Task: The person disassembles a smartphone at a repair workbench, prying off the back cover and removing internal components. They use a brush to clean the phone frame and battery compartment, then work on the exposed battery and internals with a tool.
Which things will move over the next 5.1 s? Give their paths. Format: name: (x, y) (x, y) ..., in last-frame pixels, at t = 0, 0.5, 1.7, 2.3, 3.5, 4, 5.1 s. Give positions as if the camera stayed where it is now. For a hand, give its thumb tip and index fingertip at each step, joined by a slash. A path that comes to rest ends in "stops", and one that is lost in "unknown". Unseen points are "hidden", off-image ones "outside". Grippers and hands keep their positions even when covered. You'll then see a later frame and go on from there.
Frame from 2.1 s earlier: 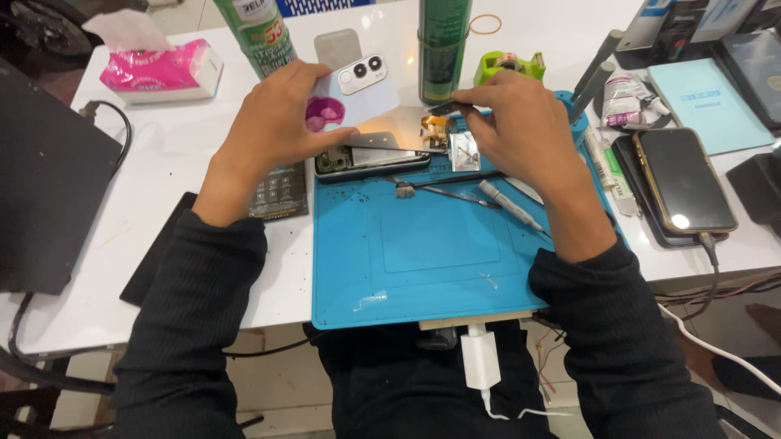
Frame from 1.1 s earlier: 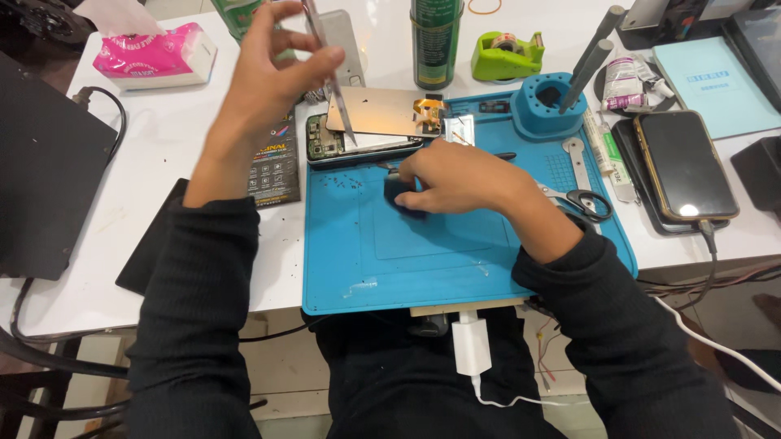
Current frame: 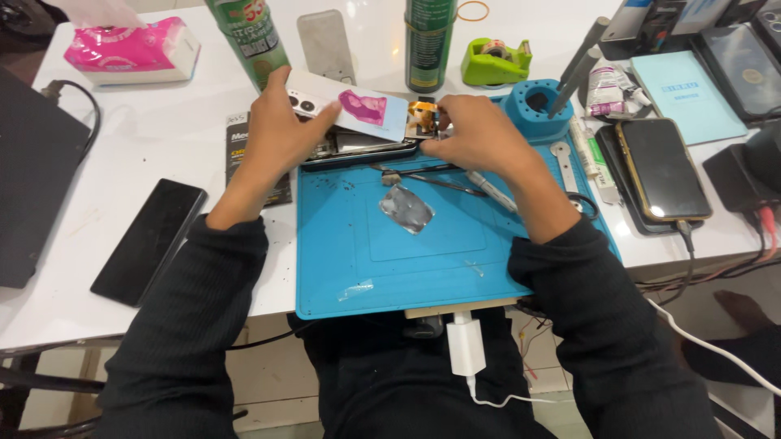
white phone back cover with pink sticker: (347, 105) (363, 126) (363, 123) (364, 122) (367, 122) (367, 123) (366, 111)
small black film with gold icons: (406, 209) (406, 209) (406, 209) (406, 209) (406, 209) (406, 209) (352, 200)
left hand: (349, 93)/(297, 52) (367, 157)/(301, 109) (393, 150)/(361, 82) (394, 152)/(358, 85) (395, 150)/(363, 86) (385, 162)/(374, 86) (368, 118)/(363, 77)
right hand: (427, 145)/(444, 123) (418, 149)/(436, 128) (407, 156)/(412, 89) (406, 149)/(409, 88) (403, 148)/(407, 83) (423, 131)/(423, 72) (366, 199)/(348, 187)

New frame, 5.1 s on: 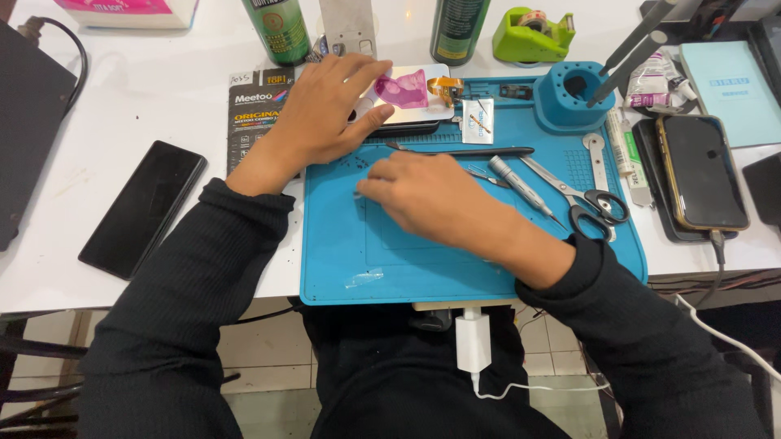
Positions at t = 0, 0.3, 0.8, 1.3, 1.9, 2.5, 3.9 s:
small black film with gold icons: (369, 195) (387, 190) (404, 225) (397, 232) (399, 240) stops
black toothbrush: (466, 154) (466, 154) (466, 154) (466, 154) (458, 151) (449, 149) (389, 227)
left hand: (396, 107)/(395, 58) (382, 94)/(378, 49) (391, 78)/(385, 39) (405, 95)/(407, 66) (413, 155)/(414, 88) (400, 161)/(395, 128) (360, 109)/(354, 104)
right hand: (387, 199)/(368, 184) (406, 190)/(395, 183) (422, 222)/(411, 212) (414, 242)/(411, 233) (421, 130)/(430, 109) (466, 159)/(462, 147) (388, 228)/(399, 223)

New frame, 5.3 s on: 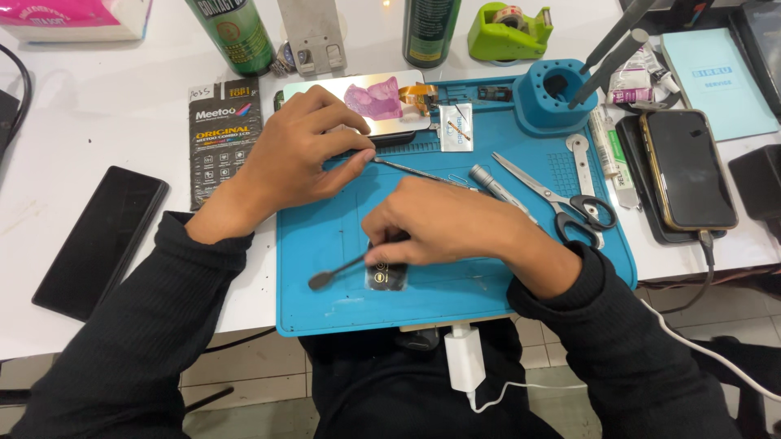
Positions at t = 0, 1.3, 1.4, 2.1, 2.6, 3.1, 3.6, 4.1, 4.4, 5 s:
black toothbrush: (372, 255) (389, 246) (409, 248) (383, 257) (364, 264) (374, 293) (383, 212) (450, 155) (447, 148) (448, 124)
left hand: (369, 156)/(360, 148) (358, 150)/(350, 139) (359, 150)/(351, 141) (366, 156)/(359, 146) (366, 152)/(361, 144) (374, 146)/(374, 134) (371, 137)/(372, 125) (368, 147)/(333, 55) (364, 136)/(337, 62) (360, 140)/(341, 69)
right hand: (371, 267)/(388, 257) (384, 257)/(411, 242) (405, 259)/(431, 242) (383, 271)/(402, 258) (370, 283)/(383, 276) (375, 311)/(382, 305) (397, 225)/(394, 208) (455, 165)/(456, 154) (450, 156)/(451, 146) (455, 133)/(459, 123)

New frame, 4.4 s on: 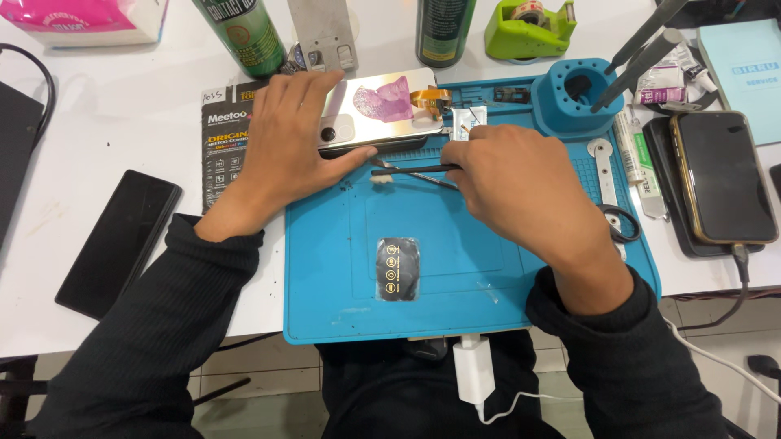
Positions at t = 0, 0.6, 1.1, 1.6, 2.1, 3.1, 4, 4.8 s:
white phone back cover with pink sticker: (372, 107) (374, 109) (367, 111) (366, 113) (366, 118) (362, 127) (351, 137) (327, 147)
black toothbrush: (451, 168) (452, 144) (443, 137) (449, 132) (453, 137) (425, 167) (397, 237) (429, 202)
left hand: (367, 150)/(338, 75) (363, 154)/(342, 83) (357, 151)/(334, 85) (351, 154)/(338, 94) (354, 161)/(341, 99) (351, 179)/(336, 110) (337, 177)/(320, 114) (309, 278)/(313, 268)
right hand: (456, 174)/(457, 163) (461, 151)/(465, 141) (449, 147)/(463, 137) (458, 142)/(465, 130) (458, 150)/(455, 137) (431, 181)/(429, 165) (396, 243)/(413, 232) (427, 203)/(448, 193)

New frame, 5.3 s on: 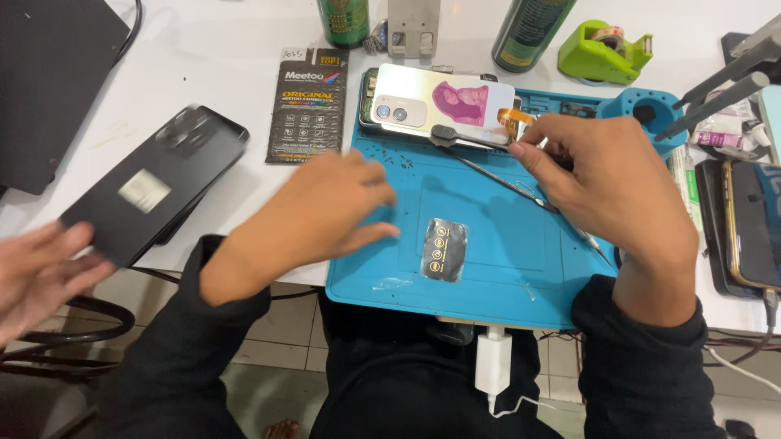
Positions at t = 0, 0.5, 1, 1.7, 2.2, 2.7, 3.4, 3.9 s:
black toothbrush: (509, 149) (517, 141) (537, 97) (539, 82) (551, 63) (536, 63) (503, 129) (487, 180)
black smartphone body with white battery: (154, 187) (272, 171) (396, 178) (497, 109) (482, 116) (458, 126) (416, 121) (372, 83)
dark grey phone back cover: (154, 184) (273, 169) (392, 173) (474, 104) (408, 110) (407, 143) (407, 116) (367, 78)
left hand: (389, 239)/(382, 209) (308, 192)/(261, 154) (408, 187)/(404, 119) (484, 84)/(473, 79) (405, 74)/(433, 99) (430, 97)/(467, 107) (375, 57)/(454, 91) (291, 28)/(419, 39)
right hand: (520, 147)/(528, 146) (525, 141)/(535, 142) (538, 112)/(547, 123) (484, 145)/(501, 126) (497, 132)/(524, 120) (472, 117)/(511, 121) (508, 144)/(511, 153) (473, 189)/(474, 178)

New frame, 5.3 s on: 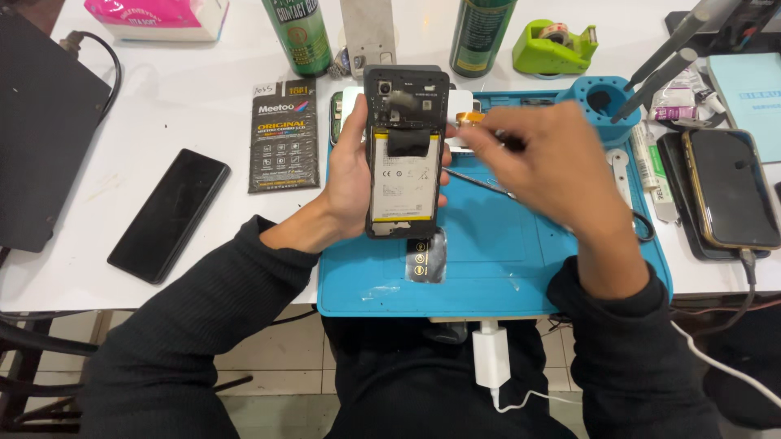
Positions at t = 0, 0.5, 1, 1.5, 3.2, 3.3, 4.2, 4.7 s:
small black film with gold icons: (426, 255) (426, 255) (426, 255) (426, 255) (426, 255) (426, 255) (411, 270) (428, 217)
black toothbrush: (464, 126) (488, 120) (479, 116) (467, 122) (409, 214) (433, 219) (411, 253) (427, 262)
black smartphone body with white battery: (406, 154) (399, 148) (401, 152) (405, 158) hidden (264, 111) (272, 120) (285, 123)
right hand: (467, 141)/(475, 132) (478, 137)/(490, 132) (468, 136)/(480, 132) (462, 127)/(477, 126) (414, 226)/(402, 202) (441, 235)/(427, 212) (401, 295)/(424, 246) (433, 281)/(416, 252)

